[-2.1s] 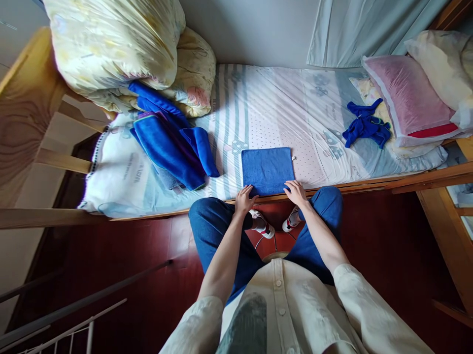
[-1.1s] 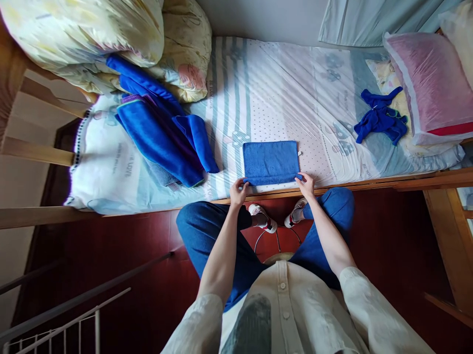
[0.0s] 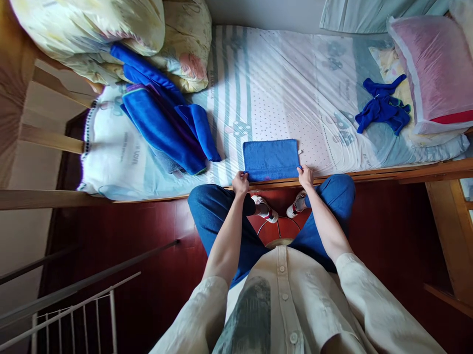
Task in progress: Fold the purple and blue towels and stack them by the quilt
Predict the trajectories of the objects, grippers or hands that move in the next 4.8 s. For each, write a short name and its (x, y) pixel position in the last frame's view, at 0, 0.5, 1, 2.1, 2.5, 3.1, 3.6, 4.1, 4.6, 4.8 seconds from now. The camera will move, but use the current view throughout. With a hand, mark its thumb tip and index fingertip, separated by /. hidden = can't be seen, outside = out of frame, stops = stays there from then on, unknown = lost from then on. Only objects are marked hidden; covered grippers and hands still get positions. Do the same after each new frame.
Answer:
left hand: (245, 173)/(246, 173) (246, 173)/(245, 173) (256, 179)/(257, 171) (248, 177)/(252, 170) (249, 173)/(248, 169) (247, 170)/(247, 172) (246, 170)/(245, 171) (244, 172)/(244, 169) (259, 178)/(258, 171) (255, 180)/(257, 170)

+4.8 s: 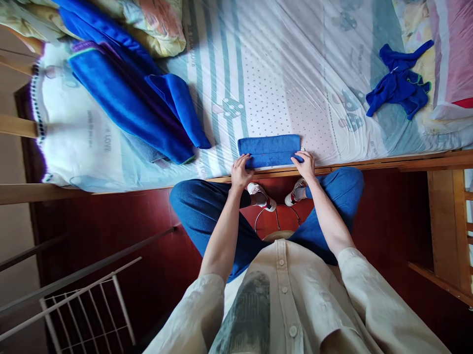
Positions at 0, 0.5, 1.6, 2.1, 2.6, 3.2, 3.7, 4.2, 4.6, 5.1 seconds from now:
small light blue towel: (270, 151) (270, 150) (269, 154) (271, 152) (272, 150) (229, 129) (172, 118) (173, 125) (170, 118) (180, 128)
left hand: (252, 170)/(254, 158) (245, 159)/(243, 151) (239, 153)/(238, 155) (242, 156)/(240, 157) (247, 154)/(241, 156) (216, 145)/(207, 133) (201, 146)/(191, 139) (195, 148)/(185, 141) (189, 145)/(154, 129) (216, 155)/(216, 142)
right hand: (291, 157)/(292, 155) (297, 156)/(296, 151) (295, 146)/(298, 153) (295, 146)/(300, 147) (266, 153)/(262, 134) (205, 137)/(208, 120) (121, 130)/(130, 104) (141, 137)/(142, 112) (157, 139)/(159, 104) (285, 159)/(288, 155)

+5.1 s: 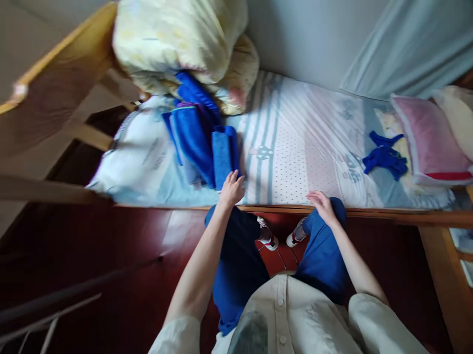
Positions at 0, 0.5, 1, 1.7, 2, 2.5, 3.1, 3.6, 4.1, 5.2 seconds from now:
long royal blue towel: (380, 153) (380, 153) (382, 154) (377, 151) (329, 162) (312, 189) (311, 200) (313, 205) (311, 201) (318, 284)
left hand: (245, 186)/(247, 176) (281, 193)/(283, 192) (293, 193)/(292, 192) (300, 189)/(299, 185) (300, 199)/(304, 186) (294, 244)/(307, 240) (302, 260)/(308, 256) (304, 257)/(298, 258) (292, 255)/(295, 257) (304, 306)/(364, 347)
right hand: (306, 197)/(307, 194) (335, 192)/(336, 188) (358, 173)/(361, 172) (346, 161)/(345, 160) (300, 202)/(297, 202) (309, 236)/(307, 226) (297, 242)/(290, 236) (299, 243)/(299, 246) (296, 249)/(292, 251) (327, 261)/(322, 257)

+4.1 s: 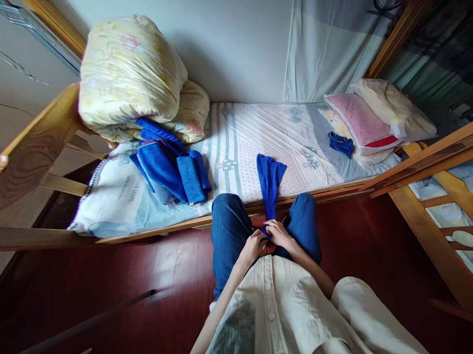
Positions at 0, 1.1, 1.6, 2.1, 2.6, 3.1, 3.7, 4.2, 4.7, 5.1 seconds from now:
long royal blue towel: (271, 189) (258, 220) (179, 254) (212, 196) (280, 173) (278, 145) (267, 161) (268, 167) (273, 157) (273, 157)
left hand: (264, 238)/(268, 239) (221, 228)/(236, 222) unknown
right hand: (270, 234)/(266, 237) (281, 226)/(274, 223) (284, 227)/(277, 227) (350, 178)/(343, 172) (374, 162)/(373, 159) unknown

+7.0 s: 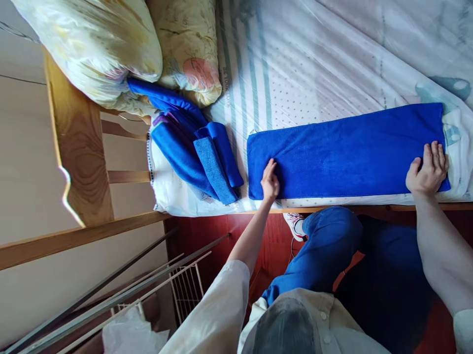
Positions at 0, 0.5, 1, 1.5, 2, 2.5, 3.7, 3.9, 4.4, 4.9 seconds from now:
left hand: (273, 172)/(276, 158) (313, 177)/(318, 163) (264, 143)/(256, 131) (300, 171)/(300, 155) (301, 172)/(300, 156) unknown
right hand: (413, 158)/(422, 143) (412, 158)/(421, 142) (411, 160)/(420, 144) (385, 145)/(387, 131) (413, 126)/(419, 110) (410, 112)/(423, 99) (346, 242)/(347, 220) (332, 241)/(330, 222) (318, 215)/(320, 202) (329, 197)/(325, 194)

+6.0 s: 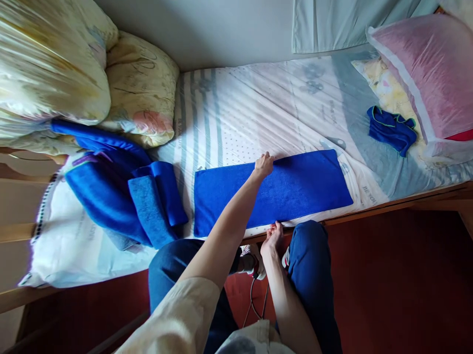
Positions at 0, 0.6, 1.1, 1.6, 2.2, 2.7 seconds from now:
long royal blue towel: (273, 191) (272, 194) (256, 218) (187, 320) hidden outside
left hand: (270, 162)/(273, 160) (267, 153)/(271, 149) (226, 139)/(235, 136) outside unknown
right hand: (278, 222)/(275, 225) (279, 227)/(277, 230) (301, 238)/(299, 232) (372, 306)/(387, 227) unknown

